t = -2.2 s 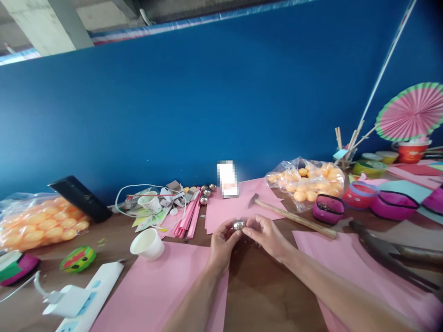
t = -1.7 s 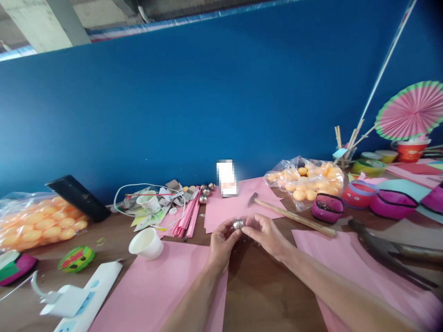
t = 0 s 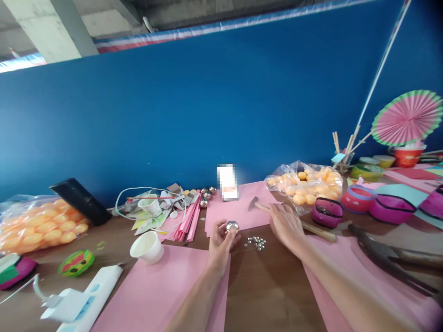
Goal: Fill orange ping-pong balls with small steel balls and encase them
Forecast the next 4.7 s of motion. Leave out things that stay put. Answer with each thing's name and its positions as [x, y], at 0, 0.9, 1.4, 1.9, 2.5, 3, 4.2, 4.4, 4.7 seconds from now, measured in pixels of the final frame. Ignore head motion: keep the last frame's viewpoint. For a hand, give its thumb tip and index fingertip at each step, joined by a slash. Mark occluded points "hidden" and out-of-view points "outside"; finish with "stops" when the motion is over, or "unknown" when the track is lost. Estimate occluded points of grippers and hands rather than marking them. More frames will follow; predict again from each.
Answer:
orange ball partly covered in silver metal: [232, 227] [225, 225] [223, 225] [223, 226] [223, 227] [224, 228] [223, 224] stops
small hammer with light wooden handle: [291, 219] [271, 228] [271, 228] [274, 228] [272, 229] [272, 231] [273, 232] [284, 223] [292, 222]
left hand: [234, 228]/[228, 221] [230, 226]/[225, 218] [227, 226]/[220, 217] unknown
right hand: [274, 216]/[266, 207] [255, 223]/[246, 211] [255, 225]/[246, 213] [258, 224]/[247, 210] [256, 226]/[246, 214] [254, 227]/[245, 214] [255, 224]/[247, 213] [265, 216]/[255, 204] [275, 213]/[263, 204]

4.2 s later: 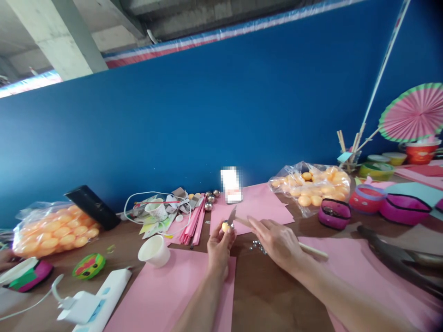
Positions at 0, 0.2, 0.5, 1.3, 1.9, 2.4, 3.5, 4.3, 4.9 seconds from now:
orange ball partly covered in silver metal: [227, 227] [227, 225] [227, 226] [231, 227] [233, 228] [235, 229] [235, 230] [240, 229] [243, 230]
small hammer with light wooden handle: [277, 235] [288, 226] [296, 225] stops
left hand: [230, 228]/[224, 219] [226, 226]/[223, 219] [225, 227]/[222, 219] [228, 228]/[226, 219] [230, 229]/[228, 220] [235, 230]/[231, 221] [236, 230]/[232, 221] [241, 233]/[235, 221] [245, 237]/[240, 222]
right hand: [258, 227]/[251, 215] [269, 218]/[259, 206] [279, 215]/[267, 206] [250, 244]/[253, 251] [250, 240]/[252, 246] [253, 234]/[248, 234] [254, 233]/[250, 235] [252, 231]/[252, 234] [251, 232]/[250, 236]

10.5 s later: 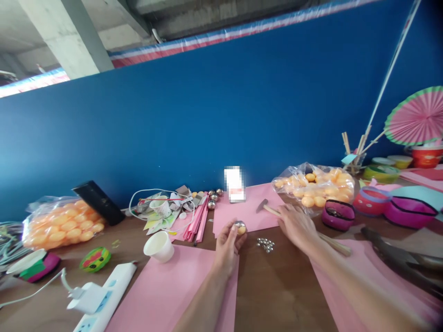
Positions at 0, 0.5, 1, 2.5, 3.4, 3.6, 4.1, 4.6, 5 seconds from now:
orange ball partly covered in silver metal: [240, 228] [233, 225] [231, 225] [228, 222] [231, 224] [231, 224] [231, 226] stops
small hammer with light wooden handle: [301, 227] [298, 224] [280, 234] [282, 233] [281, 233] [281, 232] [280, 236] [279, 233] [279, 237]
left hand: [235, 227]/[235, 219] [230, 225]/[229, 217] [229, 225]/[228, 220] stops
right hand: [279, 218]/[276, 212] [283, 216]/[273, 210] [265, 227]/[253, 219] [268, 226]/[256, 215] [269, 227]/[256, 216] [268, 227]/[256, 216] [267, 229]/[254, 218] [267, 231]/[253, 219] [266, 232]/[252, 221]

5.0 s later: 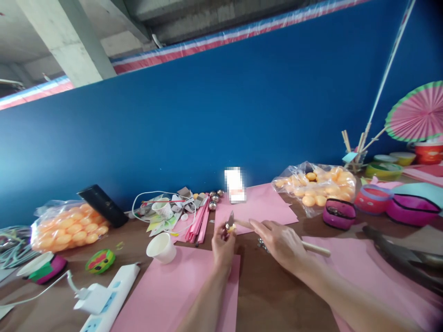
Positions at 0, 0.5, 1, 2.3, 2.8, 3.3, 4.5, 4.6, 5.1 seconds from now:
small hammer with light wooden handle: [279, 236] [279, 236] [279, 235] [279, 236] [278, 236] [278, 233] [290, 224] [296, 221] [302, 224]
right hand: [266, 232]/[252, 221] [267, 232]/[252, 221] [264, 231]/[252, 220] [265, 232]/[251, 221] [265, 234]/[251, 222] [265, 230]/[253, 219] [272, 218]/[262, 209] [278, 214]/[269, 207] [274, 217]/[267, 213]

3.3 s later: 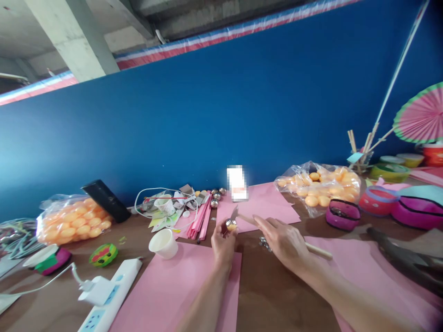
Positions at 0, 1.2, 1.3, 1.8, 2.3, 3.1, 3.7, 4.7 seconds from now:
orange ball partly covered in silver metal: [231, 225] [233, 222] [232, 223] [233, 223] [234, 224] [241, 225] [243, 226] [245, 228]
small hammer with light wooden handle: [281, 232] [293, 224] [299, 221] [306, 224] stops
left hand: [237, 228]/[229, 218] [235, 224]/[230, 218] [235, 224]/[230, 218] [236, 224]/[232, 217] [237, 224]/[232, 217] [244, 228]/[237, 216] [243, 229]/[240, 217] [246, 230]/[243, 218]
right hand: [267, 229]/[255, 217] [274, 217]/[265, 208] [280, 213]/[272, 206] [277, 217]/[269, 212] [263, 234]/[265, 239] [268, 224]/[267, 228] [264, 222]/[263, 220] [264, 224]/[262, 222]

